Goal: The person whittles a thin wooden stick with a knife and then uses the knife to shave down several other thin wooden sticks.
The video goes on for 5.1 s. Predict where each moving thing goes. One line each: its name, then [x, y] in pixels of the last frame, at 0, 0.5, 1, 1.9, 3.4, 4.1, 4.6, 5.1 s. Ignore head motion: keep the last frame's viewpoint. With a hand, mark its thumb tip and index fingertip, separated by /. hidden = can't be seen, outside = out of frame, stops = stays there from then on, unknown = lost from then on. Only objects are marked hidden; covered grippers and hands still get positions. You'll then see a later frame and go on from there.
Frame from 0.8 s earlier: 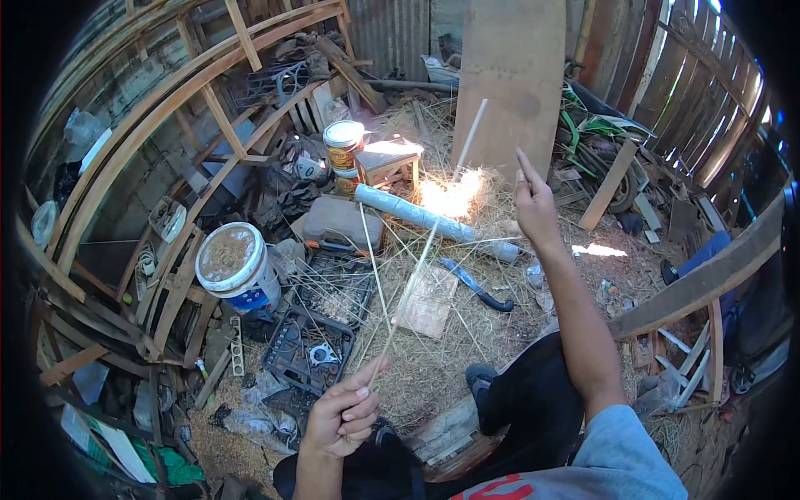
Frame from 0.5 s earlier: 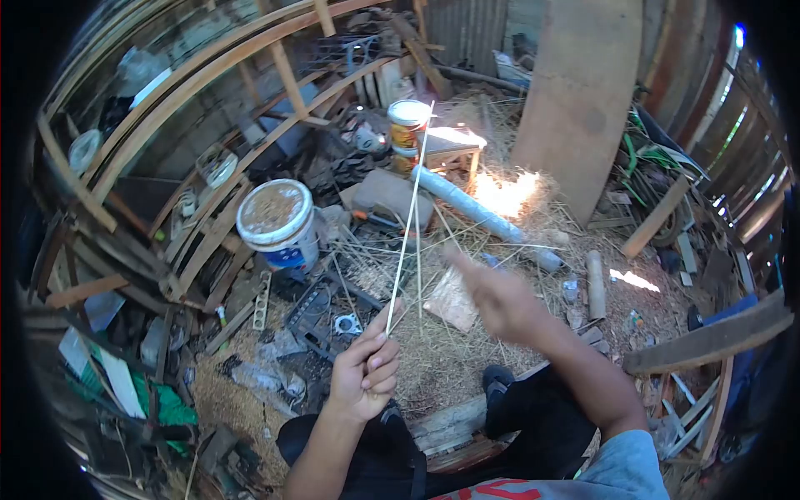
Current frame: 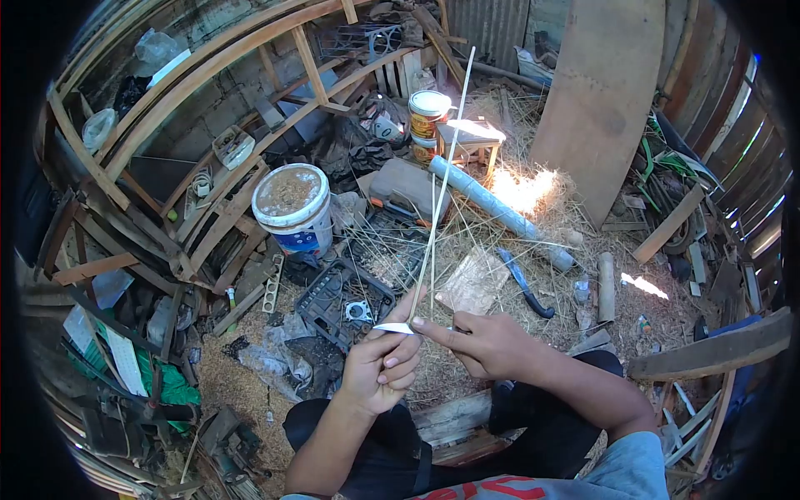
thin wooden stick: [444, 187] [469, 198] [524, 221] [451, 194] [462, 223] [494, 238] [494, 233] [457, 211]
small whittling knife: [405, 329] [442, 251] [612, 164] [407, 301] [428, 269] [515, 186] [604, 171] [397, 341]
left hand: [401, 330]/[419, 291] [413, 340]/[434, 302] [417, 358]/[445, 330] [404, 333]/[424, 297] [408, 340]/[430, 298] [419, 357]/[449, 316] [410, 353]/[438, 315] [396, 336]/[419, 296]
right hand: [454, 350]/[419, 323] [486, 288]/[461, 250] [608, 189]/[613, 166] [459, 330]/[421, 300] [467, 305]/[445, 265] [531, 224]/[523, 185] [597, 192]/[601, 173] [445, 362]/[406, 332]

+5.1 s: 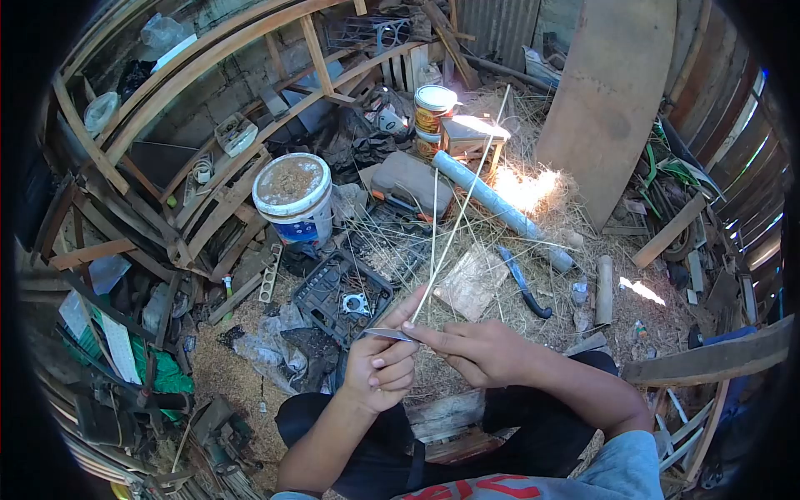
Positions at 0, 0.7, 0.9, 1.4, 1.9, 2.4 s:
thin wooden stick: [465, 205] [490, 223] [478, 203] [457, 221] [466, 235] [486, 241]
small whittling knife: [399, 335] [533, 196] [539, 199] [401, 336] [452, 287] [483, 261]
left hand: [398, 330]/[422, 290] [413, 350]/[441, 306] [403, 340]/[431, 295] [397, 332]/[422, 291] [402, 345]/[430, 297] [418, 350]/[444, 306]
right hand: [446, 358]/[409, 327] [541, 221]/[534, 184] [538, 230]/[538, 192] [449, 355]/[414, 322] [459, 316]/[450, 273] [484, 276]/[480, 240]

